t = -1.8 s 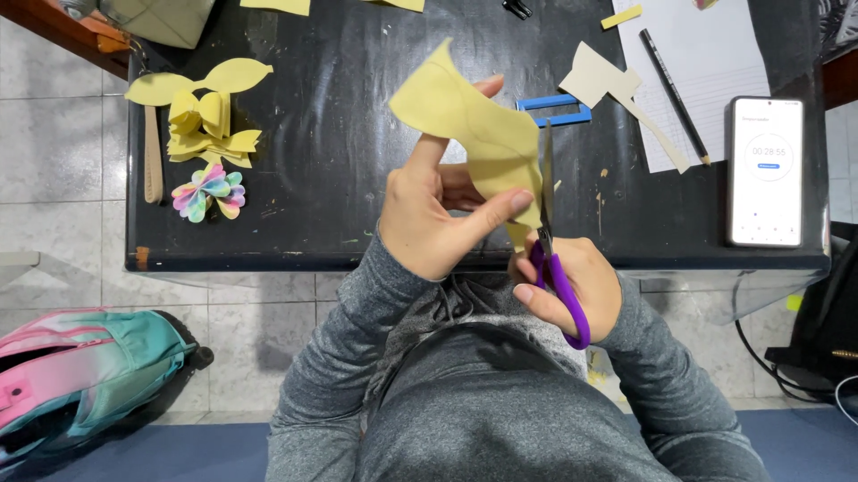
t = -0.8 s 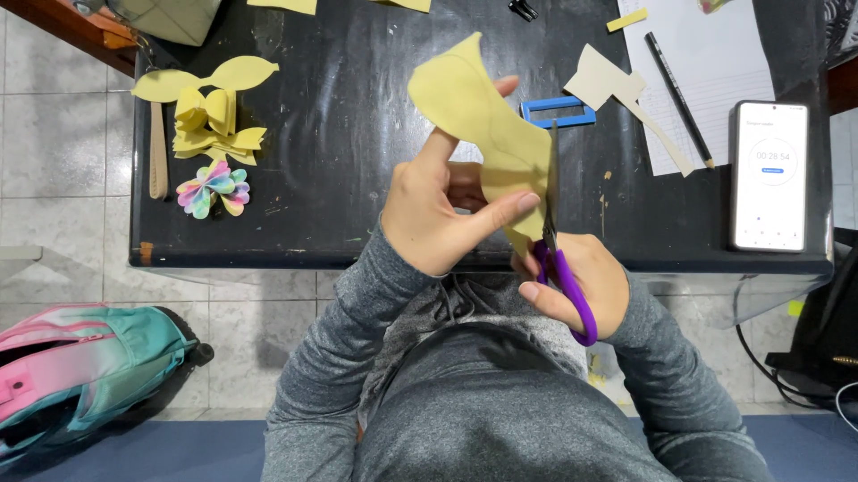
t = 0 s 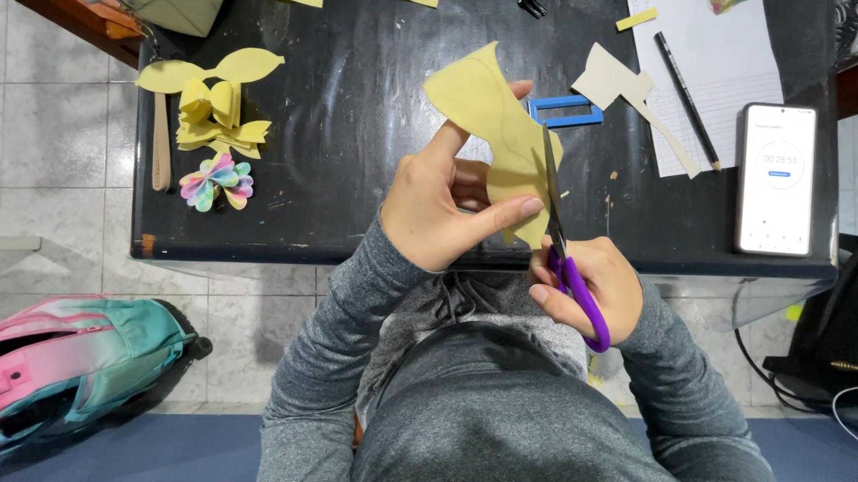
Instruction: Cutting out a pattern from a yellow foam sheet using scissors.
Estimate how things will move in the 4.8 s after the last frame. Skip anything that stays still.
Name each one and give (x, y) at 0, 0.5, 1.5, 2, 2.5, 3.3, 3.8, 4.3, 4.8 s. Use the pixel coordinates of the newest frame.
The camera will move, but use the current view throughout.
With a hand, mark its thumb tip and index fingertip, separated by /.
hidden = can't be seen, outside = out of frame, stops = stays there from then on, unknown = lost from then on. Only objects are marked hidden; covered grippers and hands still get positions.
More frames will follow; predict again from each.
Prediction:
yellow foam sheet with traced bow pattern: (513, 142) (518, 141) (526, 142) (526, 143) (533, 148) (538, 154) (541, 158) (547, 161) (549, 168)
left hand: (536, 204)/(514, 89) (539, 202)/(514, 88) (539, 199)/(505, 104) (535, 202)/(506, 105) (540, 215)/(523, 117) (531, 214)/(515, 103) (534, 213)/(524, 108) (531, 208)/(530, 106) (531, 219)/(539, 114)
right hand: (533, 288)/(555, 292) (529, 289)/(546, 282) (532, 293)/(545, 283) (537, 292)/(560, 287) (538, 295)/(559, 287) (540, 293)/(553, 282) (548, 293)/(568, 289) (543, 290)/(558, 274) (546, 292)/(561, 276)

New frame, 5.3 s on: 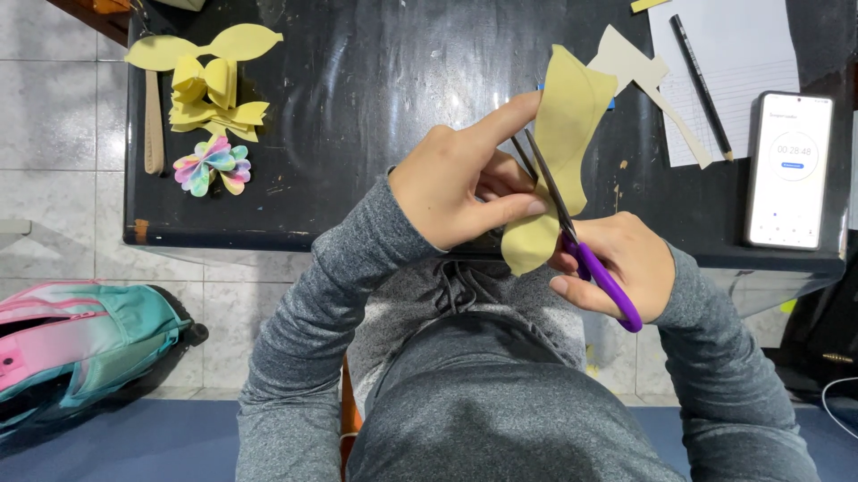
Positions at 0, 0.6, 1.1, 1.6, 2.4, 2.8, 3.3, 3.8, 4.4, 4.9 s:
yellow foam sheet with traced bow pattern: (560, 158) (547, 163) (545, 170) (546, 176) (550, 175) (549, 175) (554, 177) (556, 182) (552, 185) (552, 192)
purple-handled scissors: (568, 232) (567, 231) (565, 227) (564, 227) (565, 223) (565, 219) (570, 216) (567, 216) stops
left hand: (541, 210)/(550, 102) (544, 195)/(520, 100) (542, 199)/(541, 192) (546, 201)/(543, 196) (544, 186)/(542, 192) (547, 185)/(543, 194) stops
right hand: (553, 281)/(577, 273) (539, 280)/(556, 271) (527, 287)/(544, 281) (533, 286)/(545, 287) (530, 281)/(540, 270) (529, 275)/(542, 279) (516, 281)/(521, 266) (511, 273)/(519, 266) (511, 277)/(524, 292) (514, 278)/(515, 257)

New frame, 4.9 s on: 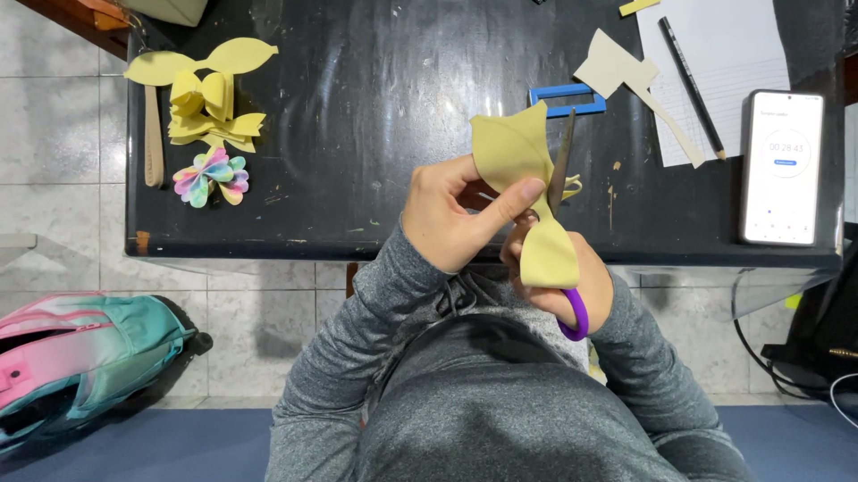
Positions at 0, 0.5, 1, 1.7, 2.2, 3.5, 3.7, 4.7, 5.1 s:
yellow foam sheet with traced bow pattern: (538, 194) (530, 198) (532, 203) (527, 206) (529, 213) (525, 221) (522, 219) (522, 228) (520, 236)
right hand: (509, 280)/(510, 259) (527, 283)/(536, 289) (514, 283)/(517, 267) (530, 288)/(537, 278) (532, 299)/(533, 270) (524, 287)/(544, 278) (520, 280)/(544, 278) (524, 281)/(548, 275) (523, 277)/(543, 267)

